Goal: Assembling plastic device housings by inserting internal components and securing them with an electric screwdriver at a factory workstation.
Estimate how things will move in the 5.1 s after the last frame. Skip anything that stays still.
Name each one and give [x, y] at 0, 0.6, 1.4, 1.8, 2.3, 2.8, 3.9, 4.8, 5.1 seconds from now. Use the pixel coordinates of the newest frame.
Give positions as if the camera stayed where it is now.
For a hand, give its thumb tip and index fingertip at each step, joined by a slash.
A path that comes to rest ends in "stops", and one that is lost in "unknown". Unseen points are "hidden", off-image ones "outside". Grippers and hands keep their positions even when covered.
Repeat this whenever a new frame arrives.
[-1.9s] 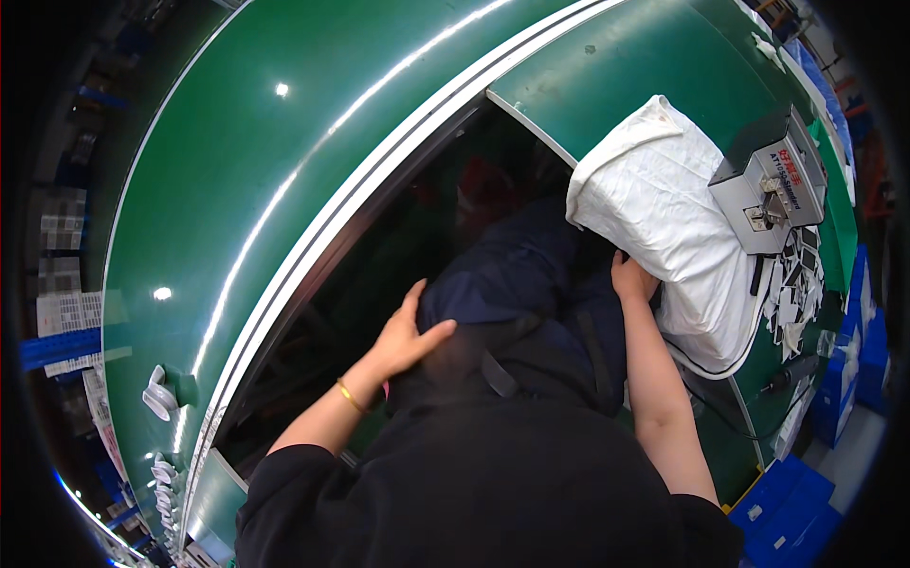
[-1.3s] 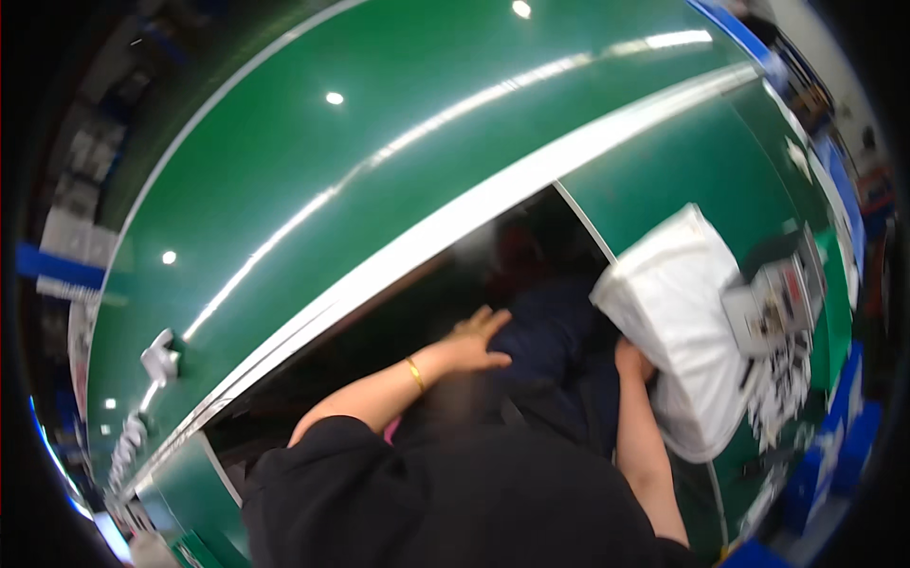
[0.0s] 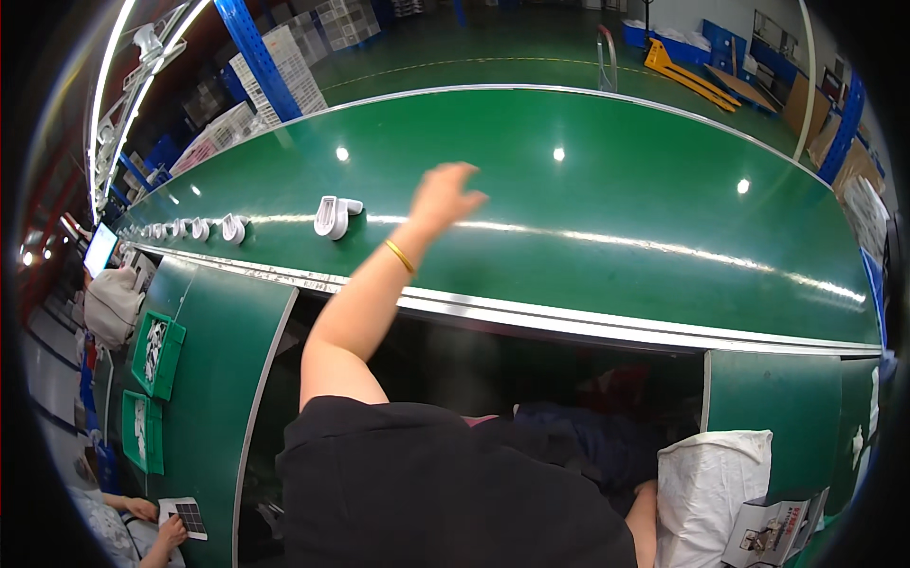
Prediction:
white toilet-shaped plastic housing: [336, 216] [434, 202] [657, 560] [679, 550] [668, 547] [666, 546] [664, 548] [667, 552] [673, 549]
white battery cover: hidden hidden hidden outside outside [685, 557] [670, 555] [675, 556] [679, 553]
left hand: [481, 198]/[474, 170] [417, 191]/[417, 191] [628, 566]/outside [643, 566]/[726, 533] [640, 560]/[718, 532] [643, 561]/[720, 534] [674, 550]/[716, 530] [643, 563]/[704, 551] [644, 561]/[707, 548]
right hand: [594, 375]/[600, 368] [626, 466]/[632, 465] [672, 563]/[683, 554] outside outside [687, 561]/[692, 559] [677, 558]/[697, 555] [786, 512]/[799, 518] [788, 511]/[799, 515]

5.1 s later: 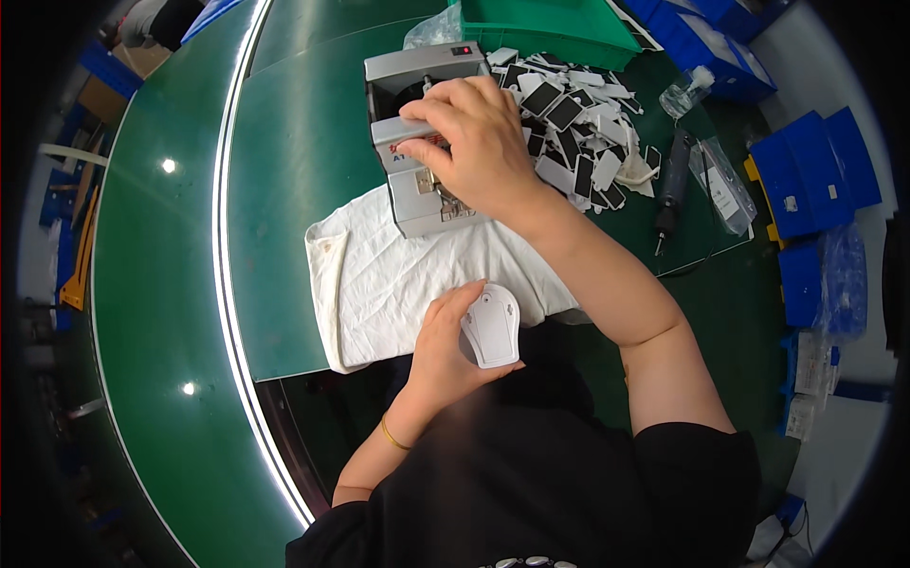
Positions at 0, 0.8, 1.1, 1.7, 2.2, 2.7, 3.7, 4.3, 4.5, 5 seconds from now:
white toilet-shaped plastic housing: [491, 325] [492, 318] [491, 313] [481, 305] [479, 315] [480, 323] [479, 316] [477, 317] [479, 318] [462, 308]
dark electric screwdriver: [673, 183] [675, 181] [686, 189] [681, 137] [435, 63] [458, 88] [505, 287] [495, 282] [503, 284] [672, 173]
left hand: [513, 364]/[481, 287] [512, 357]/[482, 289] [506, 362]/[486, 301] [489, 343]/[492, 316] [510, 351]/[488, 292] [509, 355]/[508, 309] [507, 353]/[512, 307] [507, 355]/[513, 309] [507, 354]/[514, 309] [482, 354]/[507, 338]
right hand: [406, 151]/[412, 117] [665, 166]/[688, 167] [685, 171]/[678, 166] [700, 235]/[689, 80] [453, 110]/[473, 27] [465, 119]/[472, 50] [511, 295]/[545, 194] [524, 280]/[536, 192] [518, 282]/[533, 188] [656, 149]/[662, 153]

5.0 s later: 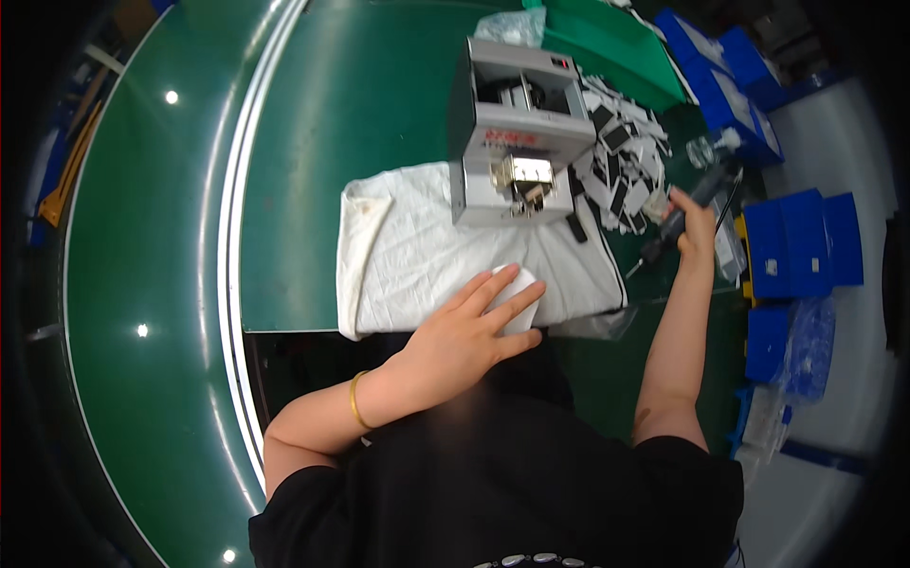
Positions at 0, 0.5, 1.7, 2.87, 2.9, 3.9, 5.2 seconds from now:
white toilet-shaped plastic housing: [518, 295] [310, 119] [355, 40] stops
white toilet-shaped plastic housing: hidden hidden hidden hidden hidden outside [509, 358]
dark electric screwdriver: [685, 213] [664, 217] [674, 246] [669, 210] [669, 208] [673, 214] [679, 213]
clear plastic bag of screws: [510, 28] [510, 28] [510, 28] [480, 15] [477, 13] [508, 22] [508, 22]
left hand: [505, 344]/[532, 332] [318, 153]/[293, 131] [469, 75]/[478, 42] [453, 25]/[451, 29] [448, 24]/[445, 25] [333, 107]/[361, 120] [413, 291]/[442, 256]
right hand: [673, 188]/[677, 193] [661, 194]/[670, 198] [669, 227]/[697, 211] [664, 203]/[686, 188] [663, 203]/[685, 188] [666, 186]/[685, 174] [481, 391]/[507, 313]

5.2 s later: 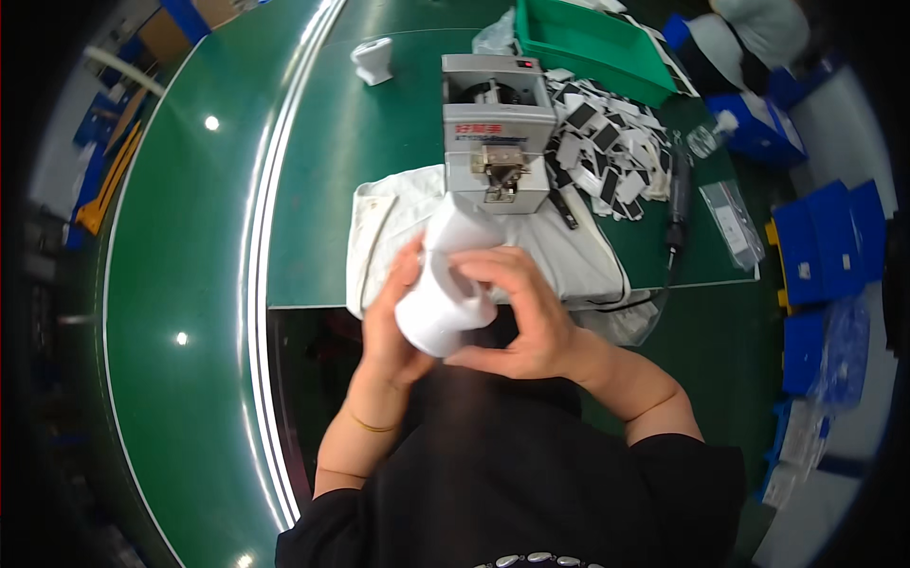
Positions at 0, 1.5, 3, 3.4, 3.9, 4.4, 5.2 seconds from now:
white toilet-shaped plastic housing: [448, 280] [488, 318] [504, 286] [520, 285] [504, 279] stops
white battery cover: hidden [644, 189] [509, 324] [517, 305] [504, 293] stops
dark electric screwdriver: [678, 196] [678, 196] [678, 196] [678, 196] [683, 193] [618, 113] [553, 85]
left hand: [403, 256]/[433, 232] [520, 417]/[436, 248] [506, 319]/[474, 240] [532, 350]/[500, 242] [522, 332]/[490, 243] [514, 331]/[519, 272] [519, 326]/[522, 272]
right hand: [459, 349]/[468, 260] [666, 189]/[665, 175] [514, 312]/[533, 242] [532, 294]/[547, 230] [676, 200]/[689, 197] [615, 117]/[640, 49] [498, 88]/[529, 30]

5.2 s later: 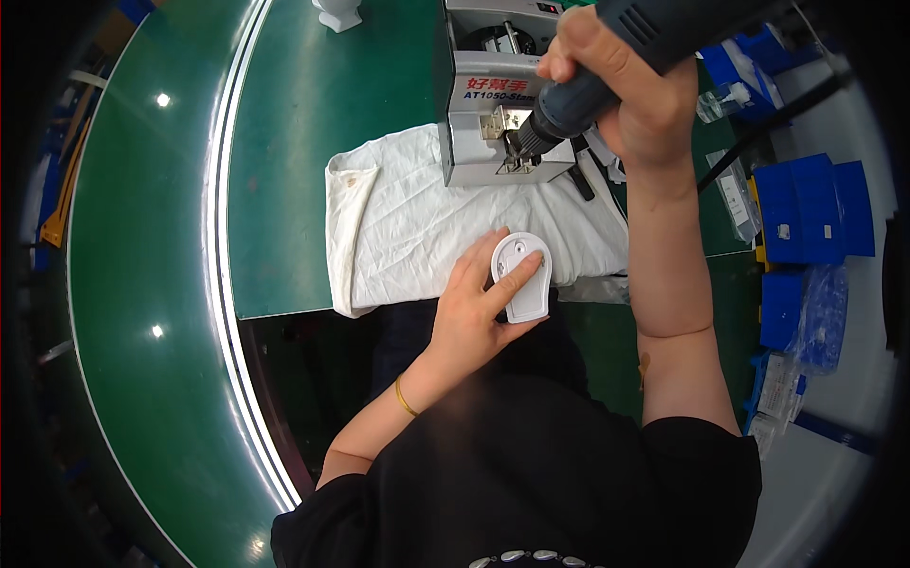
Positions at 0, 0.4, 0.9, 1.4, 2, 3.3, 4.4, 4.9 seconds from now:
white toilet-shaped plastic housing: [338, 13] [338, 13] [338, 13] [338, 13] [338, 13] [338, 13] [288, 49] [156, 248]
white toilet-shaped plastic housing: [520, 275] [520, 275] [518, 276] [518, 275] [524, 268] [168, 124] stops
dark electric screwdriver: [633, 50] [674, 220] [647, 236] [628, 232] [721, 170] [652, 183] stops
left hand: [533, 313]/[540, 257] [532, 314]/[541, 262] [532, 312]/[540, 264] [532, 313]/[539, 264] [527, 306]/[554, 273] [204, 183]/[177, 193] [298, 72]/[277, 72] [182, 260]/[164, 268]
right hand: [558, 40]/outside [619, 221]/[646, 104] [598, 227]/[633, 143] [591, 210]/[618, 130] [695, 142]/[688, 96] [663, 157]/[648, 144] [661, 163]/[645, 149] [658, 145]/[642, 137]

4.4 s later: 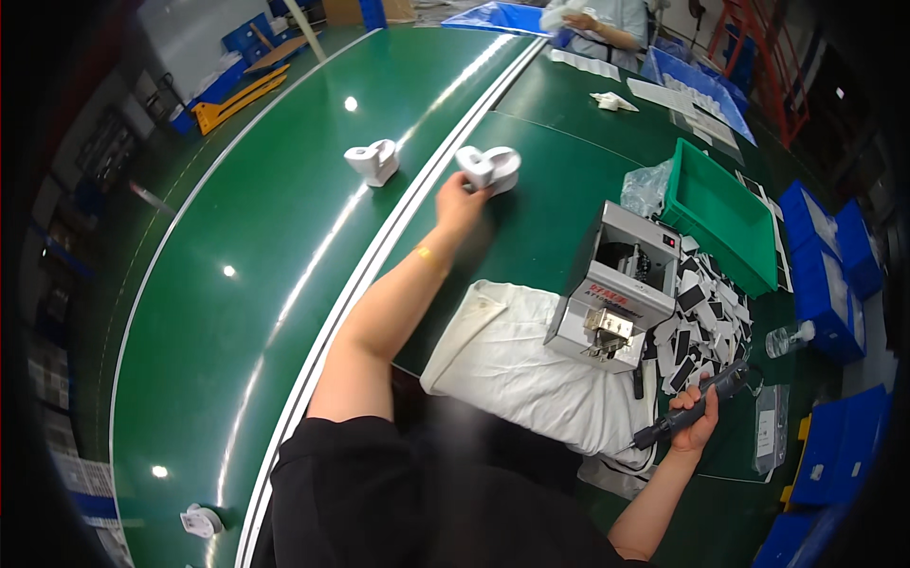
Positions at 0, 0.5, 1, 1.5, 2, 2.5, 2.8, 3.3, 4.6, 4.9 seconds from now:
white toilet-shaped plastic housing: [488, 169] [313, 234] [335, 204] stops
white toilet-shaped plastic housing: [202, 521] [202, 521] [202, 521] [284, 403] [549, 447] [548, 441] [554, 421] [542, 429] [546, 441] [550, 441]
white battery cover: hidden hidden hidden hidden hidden hidden hidden [662, 397] [543, 454] [550, 449]
dark electric screwdriver: [697, 405] [694, 403] [695, 395] [741, 409] [733, 387] [733, 392] [724, 395] stops
left hand: [485, 191]/[471, 180] [323, 257]/[303, 248] [208, 462]/[190, 465] [252, 378]/[267, 368] [473, 452]/[513, 381] [520, 446]/[527, 405] [549, 424]/[553, 367] [541, 476]/[561, 380] [540, 449]/[563, 410] [547, 456]/[566, 409]
right hand: [713, 388]/[706, 373] [717, 372]/[708, 361] [721, 369]/[721, 358] [733, 384]/[734, 386] [726, 366]/[730, 362] [732, 367]/[745, 363] [662, 388]/[680, 390] [664, 401]/[688, 366] [553, 450]/[588, 395] [560, 447]/[593, 396]

